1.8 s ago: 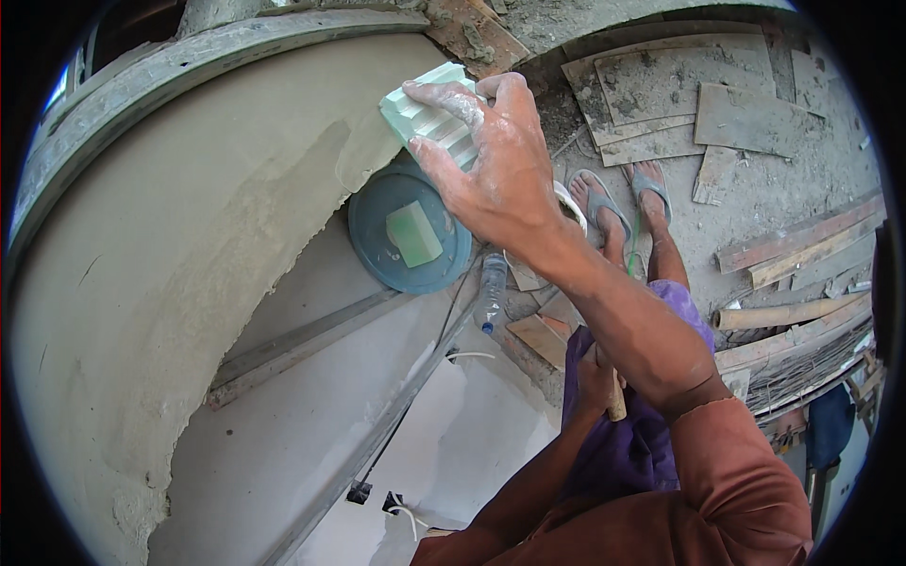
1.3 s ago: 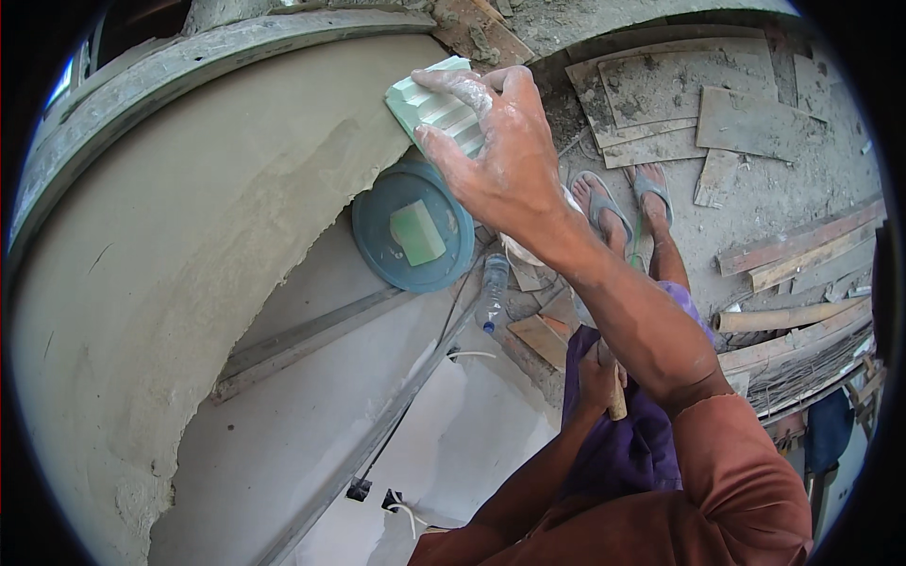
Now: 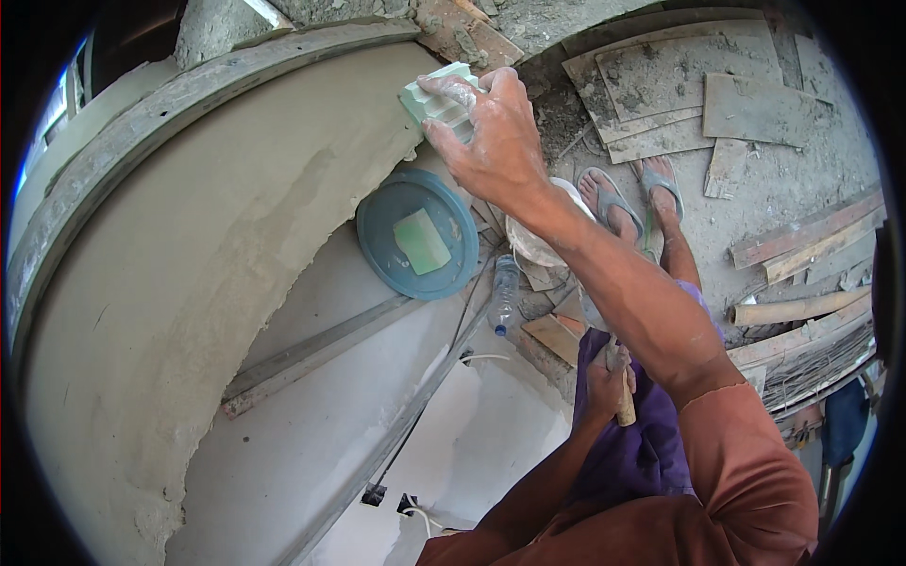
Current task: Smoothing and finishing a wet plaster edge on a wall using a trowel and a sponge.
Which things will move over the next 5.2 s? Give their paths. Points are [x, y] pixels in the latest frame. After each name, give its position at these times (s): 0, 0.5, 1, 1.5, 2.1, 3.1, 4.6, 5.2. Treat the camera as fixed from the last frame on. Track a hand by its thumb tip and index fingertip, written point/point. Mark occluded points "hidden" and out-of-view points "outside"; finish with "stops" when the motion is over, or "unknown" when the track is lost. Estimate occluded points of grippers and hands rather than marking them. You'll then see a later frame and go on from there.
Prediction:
green ridged sponge float: [442, 106] [439, 127] [462, 97] [463, 97] [433, 129] [377, 169] [394, 147] [264, 292]
wooden-handled metal trowel: [612, 344] [612, 345] [616, 329] [614, 324] [613, 343] [609, 338] [623, 396] [600, 296]
right hand: [438, 125]/[436, 82] [438, 137]/[435, 92] [446, 119]/[442, 77] [457, 115]/[452, 75] [426, 144]/[426, 92] [381, 206]/[355, 140] [398, 173]/[393, 106] [310, 330]/[223, 253]

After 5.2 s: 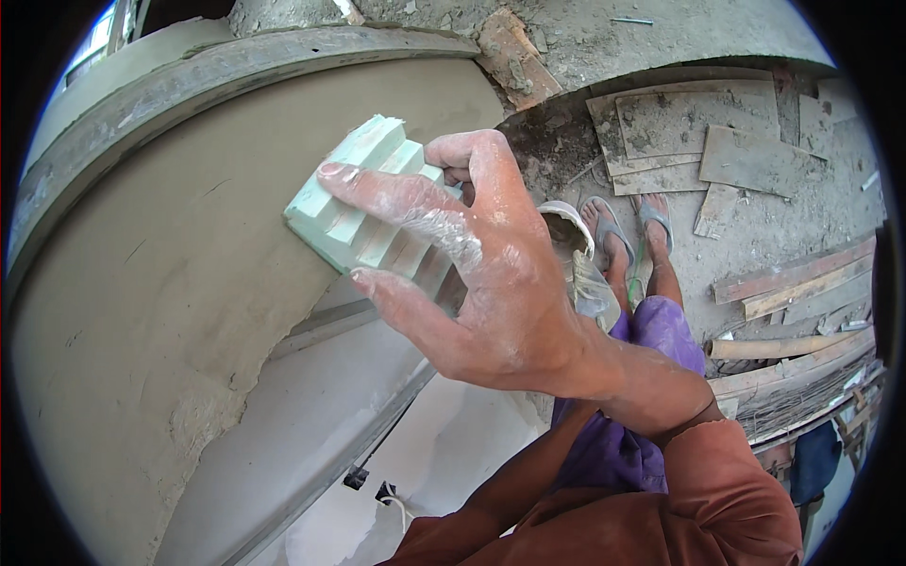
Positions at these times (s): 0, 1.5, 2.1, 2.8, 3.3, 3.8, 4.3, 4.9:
green ridged sponge float: [379, 212] [518, 96] [789, 373] hidden hidden hidden hidden hidden
wooden-handled metal trowel: [595, 304] [603, 322] [618, 370] hidden hidden hidden hidden hidden
left hand: [617, 348]/[617, 352] [614, 348]/[615, 361] [608, 396]/[615, 410] outside unknown
right hand: [400, 257]/[364, 168] [505, 111]/[505, 82] [807, 394]/[821, 296] unknown

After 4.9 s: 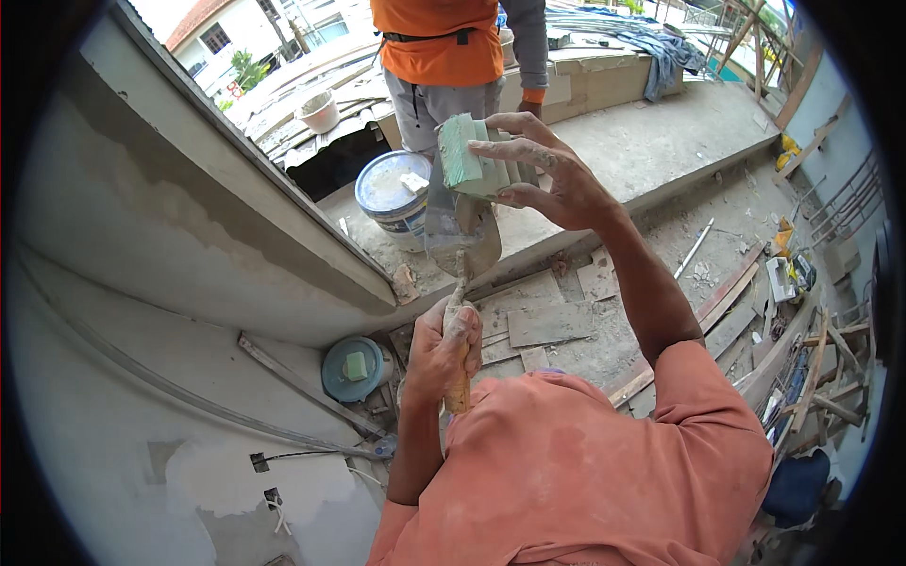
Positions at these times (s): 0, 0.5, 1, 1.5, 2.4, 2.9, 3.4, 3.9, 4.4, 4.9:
green ridged sponge float: [481, 158] [487, 191] [501, 212] [491, 204] [473, 205] [475, 208] [533, 287] [554, 283] [526, 318] [527, 322]
wooden-handled metal trowel: [462, 262] [461, 267] [428, 275] [462, 287] [441, 269] [438, 271] [405, 288] [360, 317] [361, 347] [353, 396]
left hand: [467, 308]/[473, 329] [461, 316]/[469, 336] [423, 324]/[440, 341] [452, 326]/[468, 346] [433, 318]/[446, 337] [428, 314]/[439, 332] [405, 333]/[407, 345] [395, 355]/[381, 357] [404, 376]/[386, 379] [395, 408]/[383, 415]
right hand: [504, 191]/[481, 144] [508, 217]/[494, 169] [509, 219]/[493, 180] [526, 198]/[502, 162] [483, 221]/[474, 177] [486, 223]/[478, 182] [546, 276]/[535, 272] [565, 270]/[555, 272] [532, 301]/[524, 308] [529, 307]/[520, 314]

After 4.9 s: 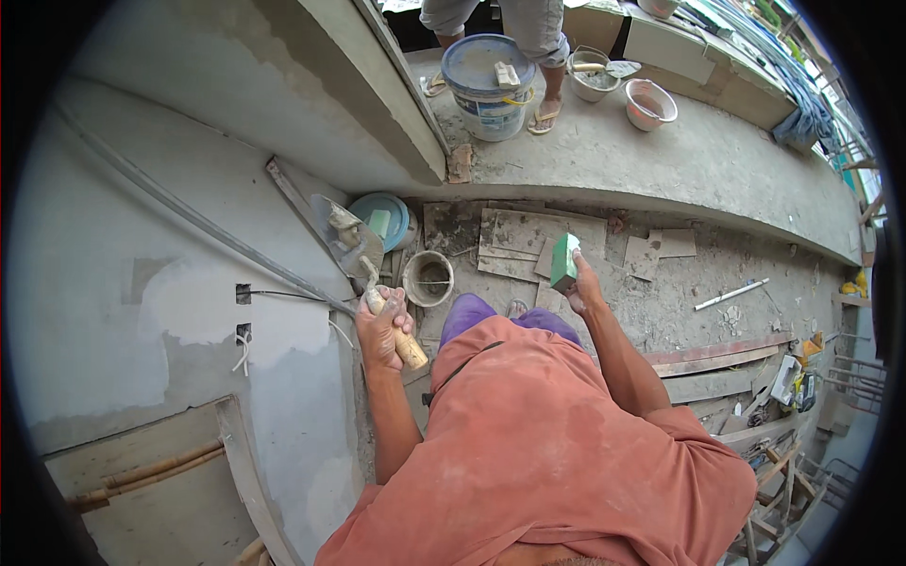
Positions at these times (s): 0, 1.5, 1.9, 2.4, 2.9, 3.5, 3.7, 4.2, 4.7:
green ridged sponge float: [565, 263] [383, 230] [463, 217] [470, 217] [448, 193] [434, 185] [449, 185] [439, 178] [442, 185]
wooden-handled metal trowel: [362, 265] [305, 232] [341, 254] [404, 326] [424, 331] stops
left hand: [400, 294]/[385, 295] [331, 270]/[322, 272] [350, 281]/[347, 285] [393, 343]/[389, 345] [409, 343]/[406, 336] stops
right hand: [575, 250]/[562, 251] [387, 231]/[381, 221] [481, 206]/[458, 211] [484, 213]/[470, 216] [455, 191]/[451, 192] [437, 186]/[443, 180] [454, 183]/[452, 181] [446, 175]/[444, 176] [448, 183]/[446, 184]

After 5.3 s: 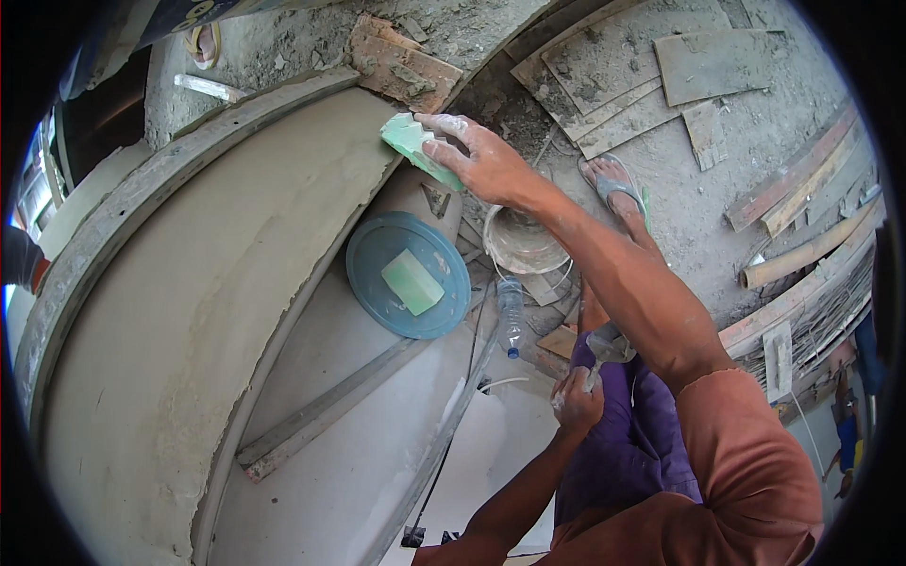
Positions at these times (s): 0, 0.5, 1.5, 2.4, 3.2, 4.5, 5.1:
green ridged sponge float: [420, 149] [420, 140] [407, 166] [428, 137] [423, 124] [432, 120] [361, 192]
wooden-handled metal trowel: [604, 351] [604, 351] [597, 356] [600, 356] [602, 356] [599, 358] [590, 363]
right hand: [421, 150]/[417, 125] [425, 130]/[422, 118] [424, 152]/[413, 126] [432, 133]/[431, 111] [424, 120]/[421, 104] [438, 117]/[429, 95] [377, 197]/[363, 150]

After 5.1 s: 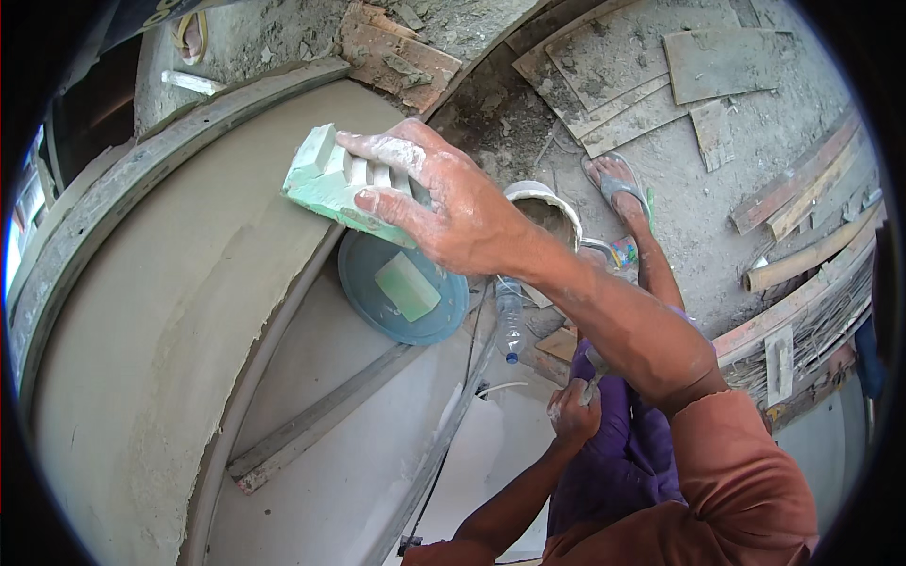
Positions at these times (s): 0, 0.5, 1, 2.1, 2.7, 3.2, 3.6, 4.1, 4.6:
green ridged sponge float: [351, 190] [425, 125] [338, 228] [806, 261] [643, 355] [519, 141] [446, 143] [441, 144] [427, 139]
wooden-handled metal trowel: [596, 369] [605, 366] [593, 382] [583, 324] [568, 343] [588, 352] [589, 346] stops
left hand: [594, 390]/[585, 386] [596, 389]/[587, 392] [595, 387]/[587, 387] [592, 353]/[578, 359] [594, 404]/[573, 397] [602, 377]/[600, 386] [605, 371]/[605, 380] unknown
right hand: [370, 196]/[354, 141] [427, 122]/[428, 101] [344, 253]/[347, 174] [846, 275]/[809, 203] [686, 369]/[653, 331] [539, 132]/[509, 125] [455, 139]/[445, 113] [444, 152]/[444, 112] [445, 125]/[431, 99]

